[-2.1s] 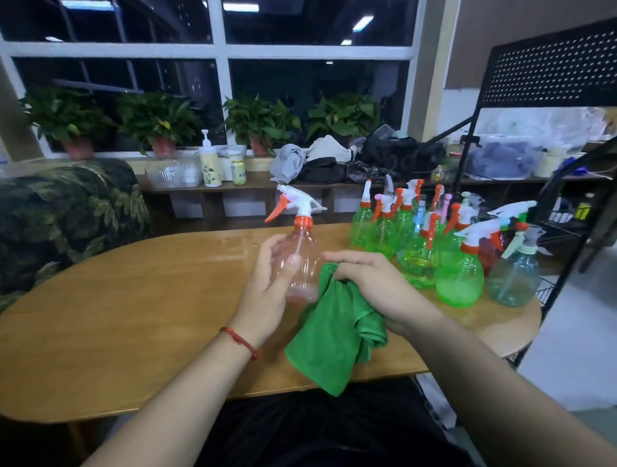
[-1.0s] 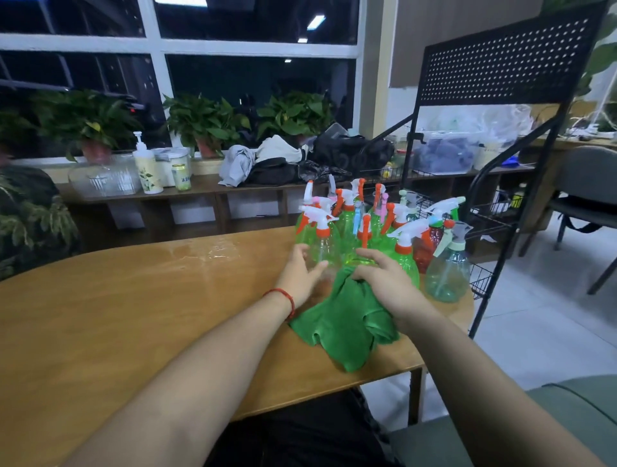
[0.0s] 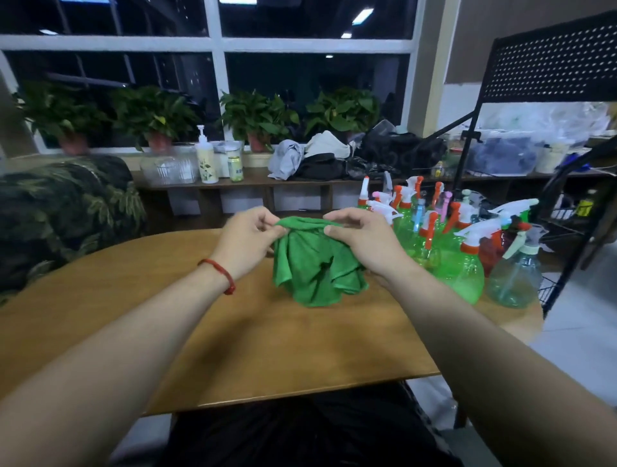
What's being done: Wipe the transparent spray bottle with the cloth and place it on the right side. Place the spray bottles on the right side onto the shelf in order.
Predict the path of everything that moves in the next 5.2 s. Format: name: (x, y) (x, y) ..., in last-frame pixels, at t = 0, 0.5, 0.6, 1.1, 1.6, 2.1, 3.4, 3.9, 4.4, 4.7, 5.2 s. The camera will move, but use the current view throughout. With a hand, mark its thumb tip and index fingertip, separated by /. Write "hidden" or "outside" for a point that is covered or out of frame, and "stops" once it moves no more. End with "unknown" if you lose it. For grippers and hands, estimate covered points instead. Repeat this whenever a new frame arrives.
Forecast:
green cloth: (314, 262) (274, 296) (274, 296) (274, 296) hidden hidden hidden hidden hidden hidden hidden
black wire shelf rack with pegboard: (545, 183) (545, 183) (545, 183) (545, 183) (545, 183) (526, 186) (575, 192) (581, 171) stops
teal spray bottle with pale green collar: (469, 202) (469, 202) (469, 202) (469, 202) (469, 202) (469, 202) (469, 202) (469, 202) (474, 198) (481, 161) (488, 147)
red spray bottle with green trigger: (492, 250) (492, 250) (492, 250) (492, 250) (492, 250) (492, 250) (492, 250) (492, 250) (501, 225) (524, 167) (524, 168)
left hand: (284, 230)/(278, 233) (256, 215)/(261, 202) (276, 210)/(278, 198) (373, 168)/(375, 157) (459, 169)/(463, 153) (473, 163)/(478, 158) (471, 169)/(477, 177) (486, 192)/(476, 192) (481, 187)/(471, 189) (497, 131)/(486, 135) (498, 124)/(487, 127)
right hand: (326, 231)/(325, 220) (295, 198)/(288, 192) (301, 194)/(296, 189) (386, 166)/(382, 159) (509, 159)/(506, 157) (551, 192)/(545, 200) (539, 236)/(513, 229) (520, 191)/(523, 208) (509, 175)/(519, 193) (537, 130)/(541, 133) (538, 148)/(532, 149)

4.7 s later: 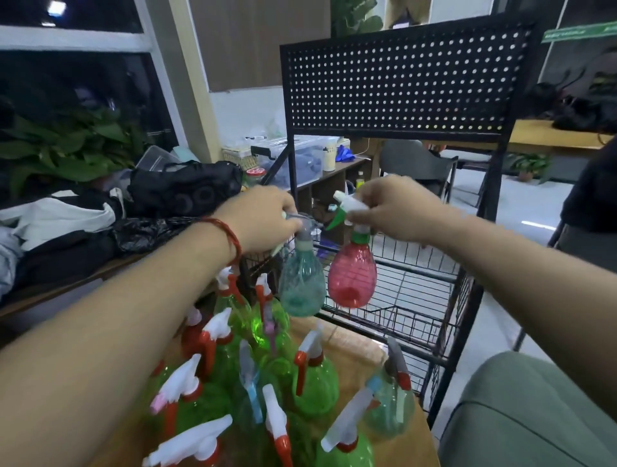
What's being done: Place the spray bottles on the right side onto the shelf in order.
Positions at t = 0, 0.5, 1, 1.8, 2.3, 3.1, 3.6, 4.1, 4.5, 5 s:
teal spray bottle with pale green collar: (303, 276) (295, 227) (283, 251) stops
red spray bottle with green trigger: (353, 270) (340, 235) (323, 240) (320, 232) stops
green spray bottle with white and orange head: (269, 318) (269, 318) (269, 318) (269, 318) (263, 298) (316, 254) (312, 258) (313, 257) (308, 255) (308, 255)
green spray bottle with white and orange head: (314, 381) (314, 381) (314, 381) (314, 381) (310, 352) (360, 249) (341, 249) (339, 244) stops
left hand: (304, 219)/(292, 224) (294, 184)/(284, 189) (278, 213)/(271, 218) (276, 268)/(248, 275) (261, 259)/(257, 260) (308, 212)/(312, 213) (314, 223)/(313, 222) (310, 226)/(312, 225) (288, 204)/(282, 193) (259, 215)/(244, 191)
right hand: (348, 215)/(353, 219) (341, 203)/(336, 203) (325, 215)/(318, 211) (318, 300)/(277, 297) (311, 319)/(306, 318) (358, 217)/(364, 215) (345, 223)/(347, 222) (348, 220)/(344, 215) (337, 209)/(332, 195) (303, 203)/(298, 202)

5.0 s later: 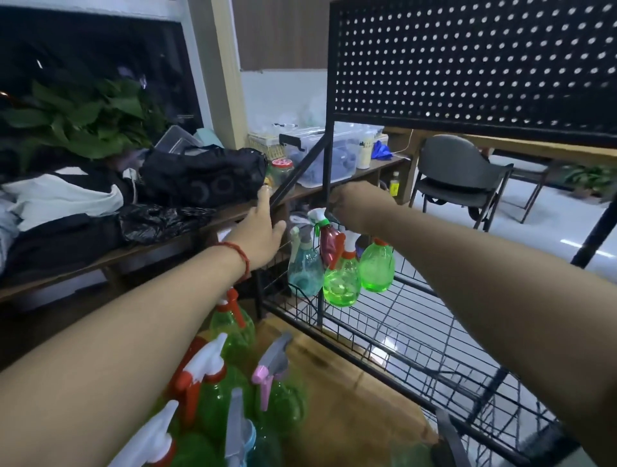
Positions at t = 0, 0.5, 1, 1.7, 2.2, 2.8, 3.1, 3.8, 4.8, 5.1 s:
green spray bottle with white and orange head: (220, 397) (220, 397) (220, 397) (220, 397) (220, 397) (220, 397) (220, 397) (229, 376) (314, 303) (297, 292)
green spray bottle with gray head and pink trigger: (280, 395) (280, 395) (280, 395) (280, 395) (280, 395) (280, 395) (280, 395) (307, 405) (369, 315) (356, 312)
left hand: (281, 220)/(266, 188) (261, 227)/(255, 207) (258, 230)/(255, 200) (259, 232)/(256, 200) (256, 235)/(254, 198) (263, 231)/(257, 204) (235, 270)/(235, 271) (228, 329)/(222, 328) (318, 259)/(314, 256) (296, 258)/(300, 251)
right hand: (337, 208)/(331, 207) (319, 210)/(320, 209) (320, 209)/(329, 212) (306, 216)/(306, 215) (328, 212)/(332, 206) (329, 209)/(320, 189) (291, 313)/(249, 299) (308, 371)/(306, 370) (372, 269)/(373, 263) (351, 258)/(353, 259)

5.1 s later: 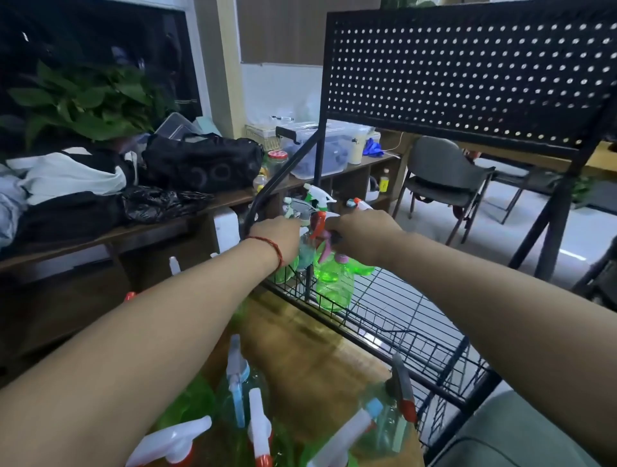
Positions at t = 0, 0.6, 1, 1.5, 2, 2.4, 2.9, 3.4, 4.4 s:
green spray bottle with gray head and pink trigger: (335, 280) (321, 275) (328, 260) stops
blue spray bottle with gray head and blue trigger: (241, 390) (241, 390) (241, 390) (241, 390) (248, 381) (241, 377) (236, 305) (331, 265) (371, 271)
yellow-green spray bottle with white and orange head: (263, 443) (263, 443) (263, 443) (263, 443) (263, 443) (268, 458) (274, 391) (410, 285) (413, 268)
left hand: (287, 236)/(291, 231) (290, 237)/(275, 219) (268, 246)/(255, 233) (248, 332)/(229, 330) (232, 368)/(235, 344) (228, 339)/(217, 353) (218, 256)/(205, 262) (330, 216)/(323, 220) (373, 241)/(369, 240)
right hand: (334, 237)/(336, 238) (320, 241)/(321, 221) (318, 253)/(309, 232) (260, 347)/(259, 348) (247, 441)/(256, 402) (250, 433)/(254, 403) (274, 314)/(257, 305) (426, 212)/(417, 215) (428, 234)/(422, 222)

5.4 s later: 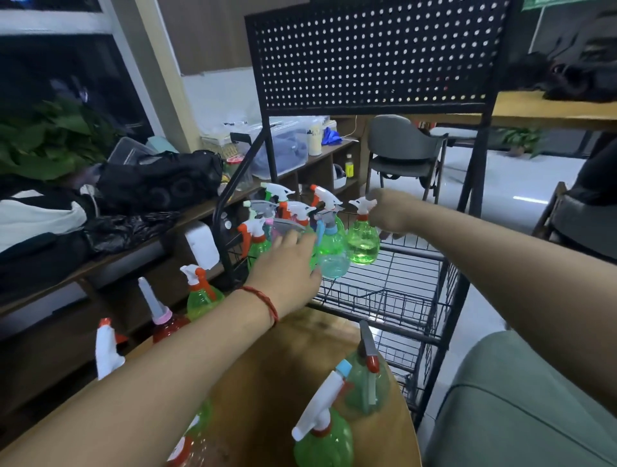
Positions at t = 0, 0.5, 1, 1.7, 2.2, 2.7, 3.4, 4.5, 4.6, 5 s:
transparent pinkish spray bottle: (188, 454) (188, 454) (188, 454) (188, 454) (188, 454) (188, 454) (188, 454) (188, 454) outside (241, 445)
green spray bottle with blue nozzle tip: (324, 438) (324, 438) (321, 431) (311, 419) (328, 260) (332, 276) (319, 263) stops
gray-teal spray bottle with red nozzle tip: (364, 380) (364, 380) (357, 382) (357, 382) (379, 241) (365, 262) (362, 251) stops
green spray bottle with pink nozzle tip: (198, 419) (198, 419) (198, 419) (198, 419) (198, 419) (198, 419) (198, 419) (198, 419) (142, 436) (167, 410)
left hand: (319, 265)/(313, 235) (324, 335)/(312, 320) (306, 399)/(328, 397) (305, 381)/(308, 367) (310, 217)/(316, 203) (318, 247)/(333, 232) (314, 249)/(307, 217) (122, 383)/(114, 378) (142, 391)/(128, 392) (136, 347)/(141, 357)
right hand: (375, 211)/(370, 200) (336, 280)/(329, 270) (374, 373)/(378, 370) (368, 353)/(375, 350) (407, 194)/(408, 190) (373, 230)/(382, 224) (367, 236)/(372, 205) (159, 462)/(131, 432) outside (221, 410)/(238, 399)

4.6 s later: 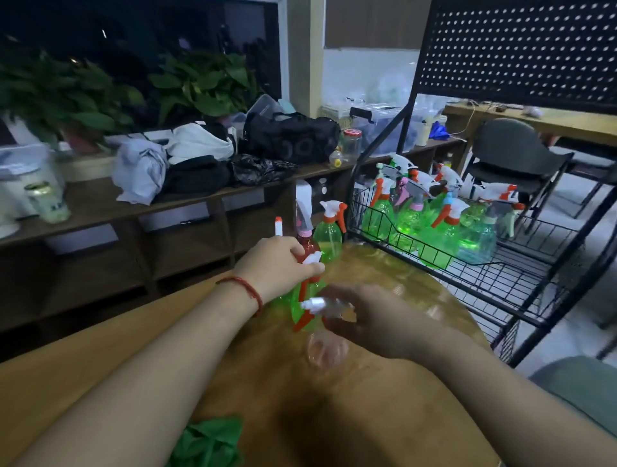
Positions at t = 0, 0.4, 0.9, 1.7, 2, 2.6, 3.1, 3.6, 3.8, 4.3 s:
transparent pinkish spray bottle: (328, 341) (394, 317) (571, 208) (523, 229) (528, 229) (520, 226) stops
green spray bottle with pink nozzle tip: (307, 297) (353, 276) (519, 216) (497, 247) (491, 238) stops
green spray bottle with red nozzle tip: (281, 274) (281, 274) (281, 274) (281, 274) (281, 274) (281, 274) (281, 274) (279, 282) (272, 284) (336, 244)
dark red spray bottle with pink collar: (305, 244) (305, 244) (305, 244) (305, 244) (305, 244) (305, 244) (305, 244) (306, 250) (306, 251) (367, 220)
left hand: (324, 262)/(306, 263) (333, 229)/(335, 237) (496, 173)/(485, 179) (497, 218)/(485, 222) (503, 222)/(495, 206) (394, 187)/(388, 170) (260, 229)/(290, 217) (281, 247)/(272, 243) (272, 248)/(260, 247) (335, 188)/(322, 192)
right hand: (328, 322)/(320, 307) (398, 281)/(408, 280) (582, 167)/(606, 170) (534, 196)/(537, 197) (549, 197)/(554, 199) (466, 169)/(466, 167) (322, 205)/(301, 192) (320, 213)/(306, 209) (319, 215)/(308, 213) (383, 171)/(383, 174)

